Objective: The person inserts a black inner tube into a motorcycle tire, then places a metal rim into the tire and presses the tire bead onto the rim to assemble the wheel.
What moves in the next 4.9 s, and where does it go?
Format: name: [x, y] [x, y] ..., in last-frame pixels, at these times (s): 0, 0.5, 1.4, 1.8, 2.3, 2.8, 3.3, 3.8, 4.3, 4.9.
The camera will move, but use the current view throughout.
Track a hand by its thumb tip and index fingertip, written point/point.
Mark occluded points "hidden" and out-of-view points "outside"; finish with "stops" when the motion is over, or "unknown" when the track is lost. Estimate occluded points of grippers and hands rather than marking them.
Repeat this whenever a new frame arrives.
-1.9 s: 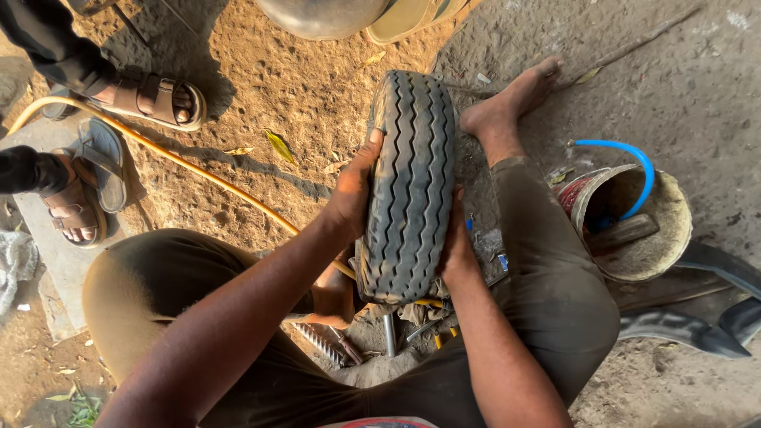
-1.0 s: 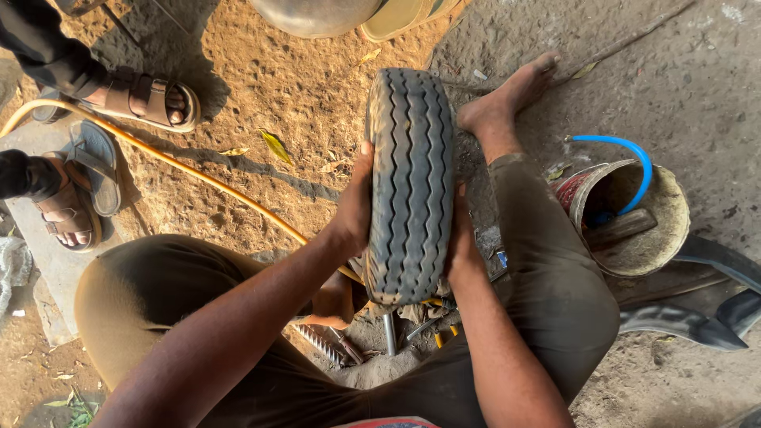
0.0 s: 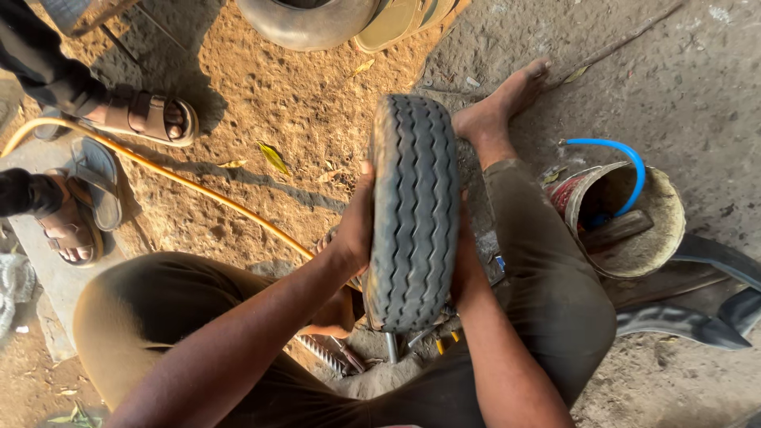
small black treaded tire: [413, 212] [409, 191] [417, 191] [416, 193] [413, 192] [408, 175] [388, 189] [386, 191] [378, 175] [373, 166]
yellow air hose: [212, 194] [212, 194] [212, 194] [212, 194] [212, 194] [212, 194] [212, 194] [212, 194] [212, 194] [262, 230]
left hand: [361, 169]/[403, 180] [362, 166]/[390, 171] [369, 166]/[388, 178] [370, 167]/[400, 174] [367, 162]/[405, 171] [379, 159]/[386, 206] [404, 275]/[389, 228] [400, 292]/[391, 231] [366, 258]/[375, 214] [375, 316]/[386, 298]

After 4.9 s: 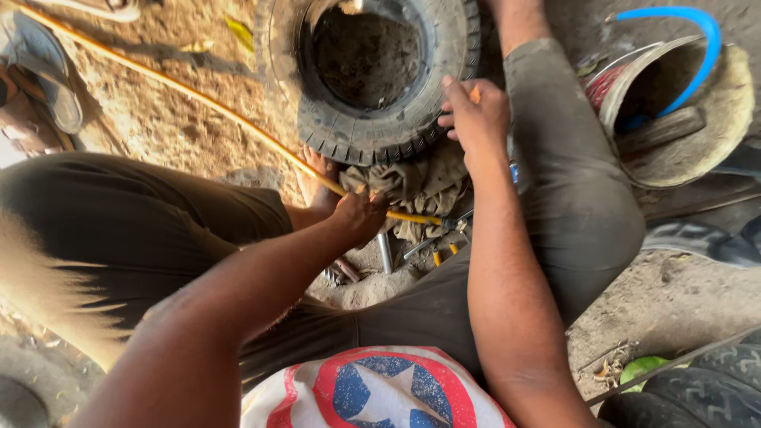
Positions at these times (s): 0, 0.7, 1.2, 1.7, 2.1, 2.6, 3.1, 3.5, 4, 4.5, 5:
yellow air hose: [226, 115] [180, 117] [208, 134] [192, 152] [162, 123] [190, 140] [192, 147] [198, 161] [208, 166] [212, 169] [216, 172]
left hand: [370, 224]/[382, 206] [390, 117]/[364, 110] [405, 145]/[378, 152] [425, 139]/[414, 143] [374, 101]/[393, 86] [382, 91]/[388, 83] [382, 87]/[388, 59] [388, 84]/[398, 66] stops
right hand: [447, 83]/[451, 97] [555, 57]/[524, 52] [531, 76]/[521, 42] [454, 65]/[431, 55] [463, 60]/[425, 70] [400, 92]/[416, 99] [401, 100]/[412, 99] [398, 104]/[414, 95] [397, 103]/[417, 92] [401, 116]/[415, 89] [399, 114]/[416, 86]

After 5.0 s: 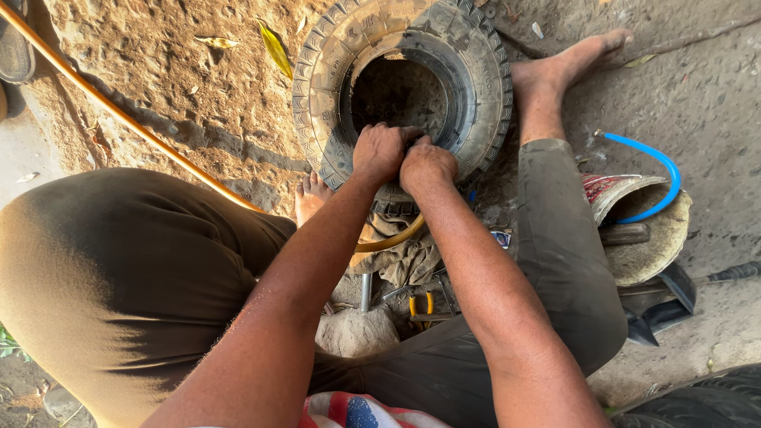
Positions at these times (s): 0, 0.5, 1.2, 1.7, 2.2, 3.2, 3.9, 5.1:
small black treaded tire: [402, 95] [402, 95] [402, 95] [396, 115] [393, 141] [408, 102] stops
yellow air hose: [214, 184] [202, 175] [195, 160] stops
cream metal rim half with large opening: hidden hidden hidden hidden hidden [45, 332] outside [435, 156]
left hand: [412, 147]/[424, 131] [403, 148]/[416, 122] [435, 161]/[396, 168] [444, 100]/[435, 98] [481, 159]/[458, 105] [141, 265]/[127, 252] outside [363, 118]/[396, 86]
right hand: [416, 170]/[436, 148] [416, 171]/[434, 148] [499, 182]/[499, 183] [488, 187]/[488, 191] [488, 182]/[487, 185] [481, 192]/[480, 193] [483, 207]/[478, 202] [454, 161]/[464, 173]

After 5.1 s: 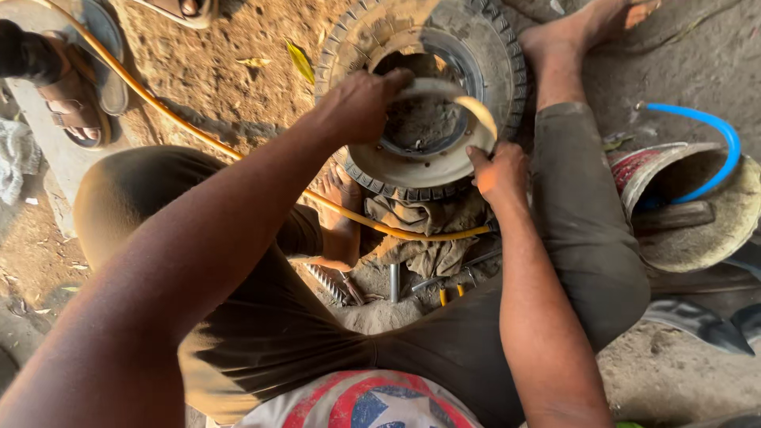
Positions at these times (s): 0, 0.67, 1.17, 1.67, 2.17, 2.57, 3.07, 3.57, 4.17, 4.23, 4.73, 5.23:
cream metal rim half with large opening: [422, 133] [433, 95] [428, 93] [430, 118] [419, 118] stops
hammer with steel handle: [395, 282] [395, 282] [395, 282] [395, 282] [395, 282] [386, 289] [375, 298] [433, 245] [488, 223] [492, 215] [420, 41] outside
left hand: [375, 114]/[403, 82] [384, 68]/[402, 50] [370, 65]/[393, 21] [424, 131]/[409, 131] [426, 168]/[416, 172] [384, 284]/[399, 286] [381, 286]/[385, 278] [451, 275]/[450, 235] [395, 305]/[407, 270] [367, 216]/[387, 189] outside outside
right hand: [470, 149]/[483, 160] [467, 131]/[471, 133] [455, 130]/[471, 133] [456, 134]/[467, 140] [475, 111]/[478, 128] [490, 121]/[483, 124] [499, 102]/[499, 116] [497, 163]/[501, 176] [467, 224]/[471, 233] [477, 228]/[477, 236] [404, 55]/[414, 56] [623, 66]/[549, 10]

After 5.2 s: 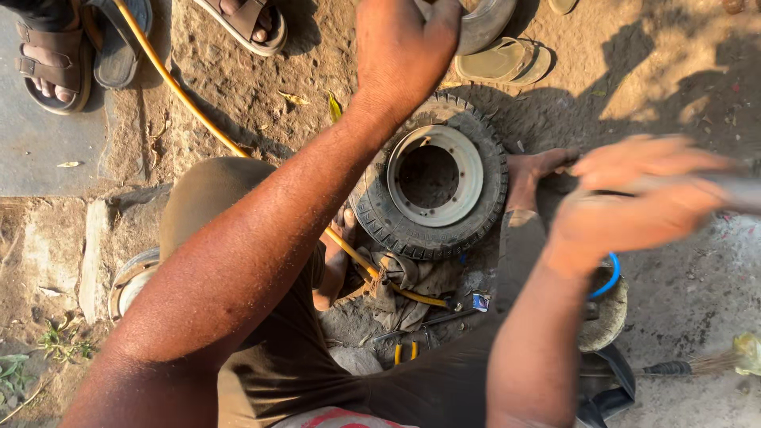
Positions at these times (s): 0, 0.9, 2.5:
hammer with steel handle: [702, 190] [690, 194] [565, 238]
left hand: outside [466, 2]/[449, 10] [481, 62]/[469, 55]
right hand: [664, 215]/[615, 173] [635, 156]/[631, 157] [519, 207]/[513, 224]

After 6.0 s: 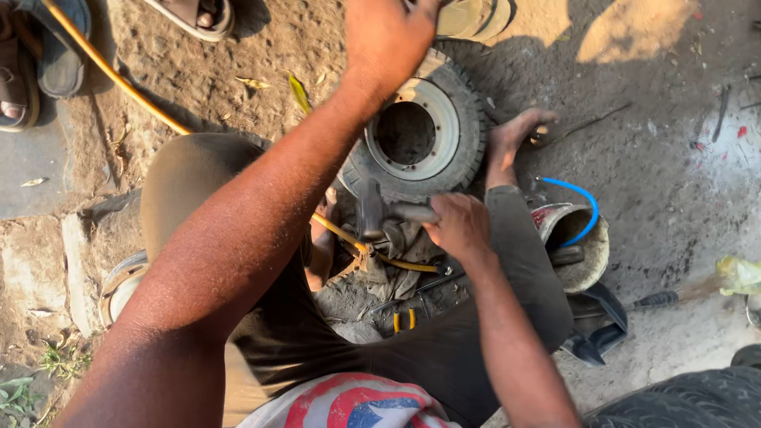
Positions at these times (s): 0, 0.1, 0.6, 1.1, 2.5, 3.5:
small black treaded tire: [408, 131] [408, 131] [408, 131] [402, 117] [498, 188] [487, 184]
cream metal rim half with large opening: [411, 130] [411, 130] [411, 130] [423, 125] [501, 187] [484, 186]
hammer with steel handle: [398, 212] [394, 234] [393, 292] stops
left hand: outside/[416, 0] outside/[419, 5] [468, 58]/[461, 42] [484, 41]/[476, 23] [404, 167]/[436, 152] [405, 227]/[411, 215]
right hand: [427, 222]/[435, 215] [431, 241]/[433, 231] [386, 213]/[400, 197] [355, 180]/[380, 125] [549, 211]/[521, 185] [550, 202]/[525, 174]

